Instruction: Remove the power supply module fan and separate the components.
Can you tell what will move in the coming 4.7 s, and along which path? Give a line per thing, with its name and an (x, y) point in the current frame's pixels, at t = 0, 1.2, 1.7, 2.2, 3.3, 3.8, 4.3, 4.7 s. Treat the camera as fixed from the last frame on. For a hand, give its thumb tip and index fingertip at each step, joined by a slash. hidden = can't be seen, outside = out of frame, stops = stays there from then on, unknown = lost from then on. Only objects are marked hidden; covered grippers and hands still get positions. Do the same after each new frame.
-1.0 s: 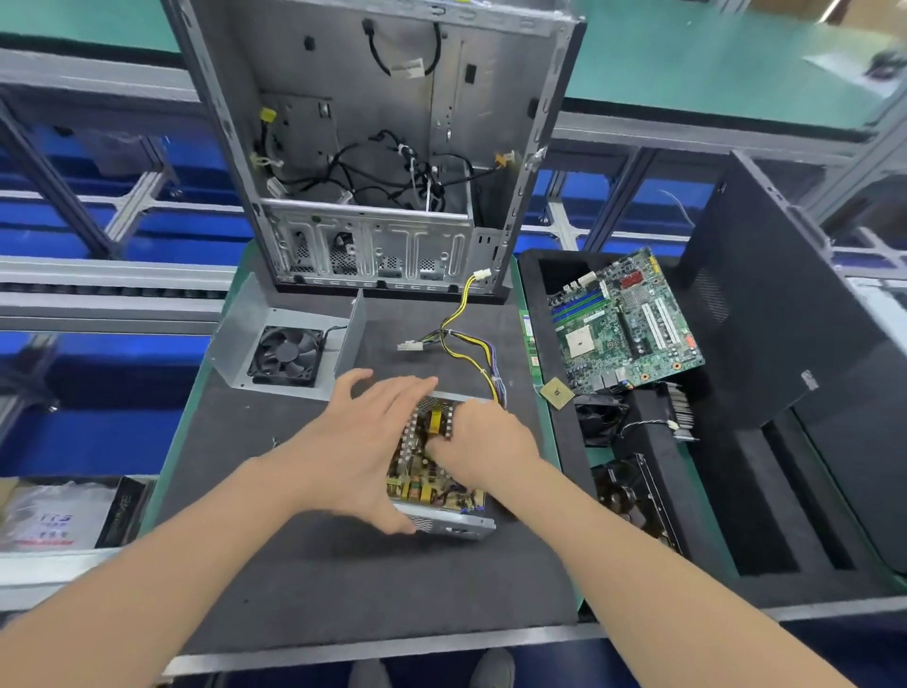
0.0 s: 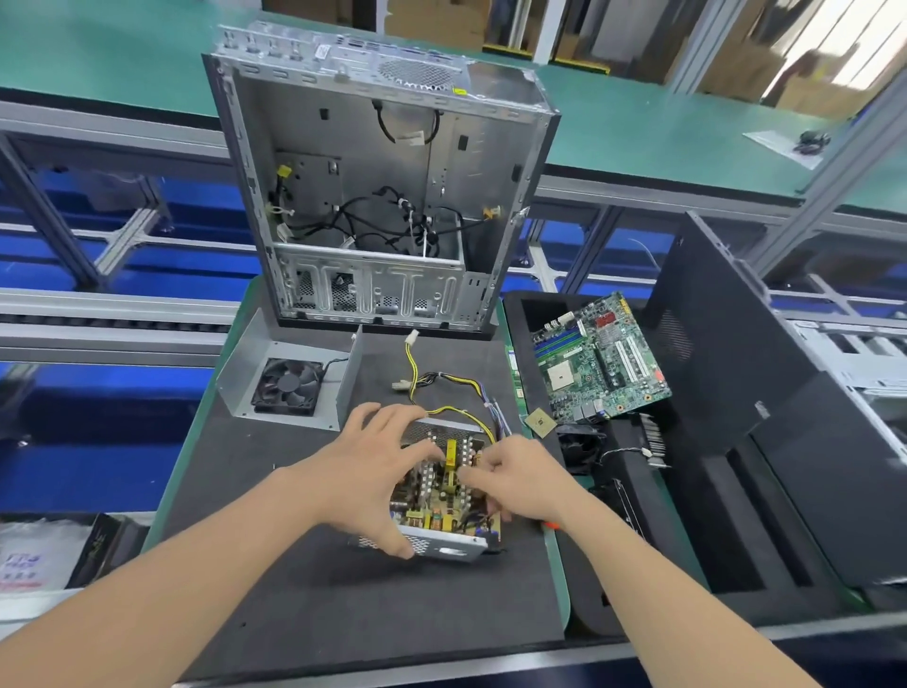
power supply circuit board with wires: (449, 488) (408, 510) (408, 510) (442, 497) (501, 488) (523, 466) (533, 426) (485, 374)
perforated metal power supply base: (445, 522) (403, 526) (403, 526) (429, 515) (449, 513) (442, 499) (424, 499) (428, 510)
orange-handled screwdriver: (553, 523) (283, 482) (275, 545) hidden (283, 551) stops
left hand: (413, 555)/(445, 448) (294, 461)/(306, 438) (279, 558)/(291, 530) (411, 455)/(415, 442) (391, 434)/(423, 436) (383, 425)/(422, 404) (354, 439)/(384, 436) (439, 375)/(440, 405)
right hand: (469, 470)/(495, 496) (292, 455)/(302, 464) (344, 459)/(351, 477) (445, 462)/(498, 476) (518, 462)/(546, 469) (544, 439)/(561, 440) (553, 402)/(575, 405) (507, 357)/(525, 355)

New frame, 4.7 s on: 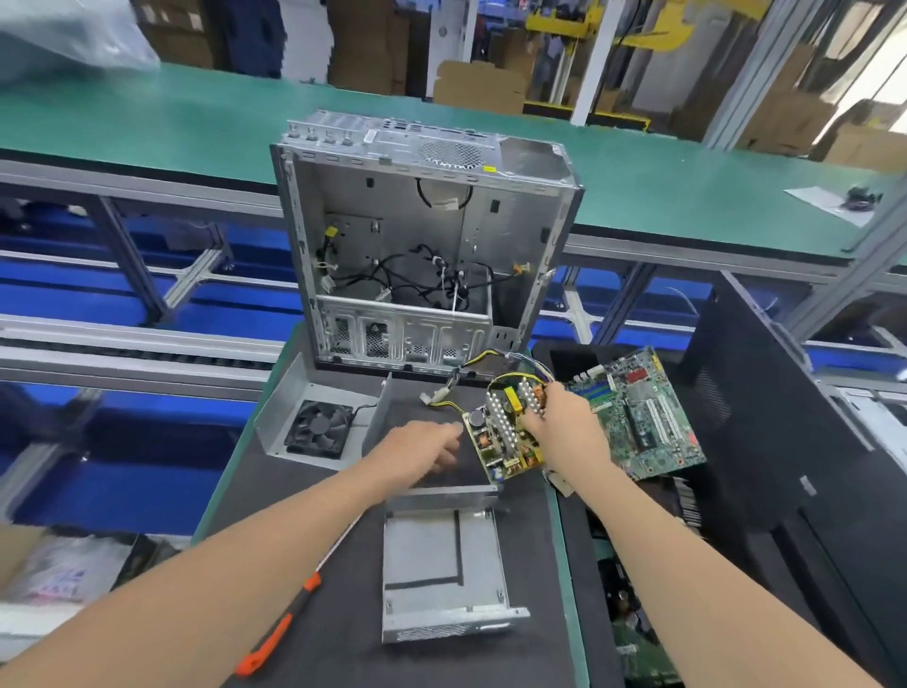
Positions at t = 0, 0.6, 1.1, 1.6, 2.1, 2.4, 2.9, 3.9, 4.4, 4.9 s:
power supply circuit board with wires: (507, 430) (495, 445) (452, 429) (460, 422) stops
perforated metal power supply base: (444, 565) (444, 565) (444, 565) (443, 566) (457, 524) (455, 534) (463, 517) stops
orange-handled screwdriver: (305, 590) (305, 590) (305, 590) (305, 590) (305, 590) (305, 590) (308, 579) outside outside outside
left hand: (461, 428)/(461, 458) (458, 354)/(458, 340) (464, 382)/(477, 357) (440, 396)/(451, 377) (379, 431)/(398, 434) (323, 511)/(311, 530) (308, 586)/(289, 581) outside outside outside
right hand: (530, 413)/(549, 413) (507, 423)/(511, 401) (470, 410)/(487, 425) (445, 518)/(448, 492) (487, 457)/(470, 460) (425, 463)/(417, 450) (333, 610)/(351, 553) outside outside outside

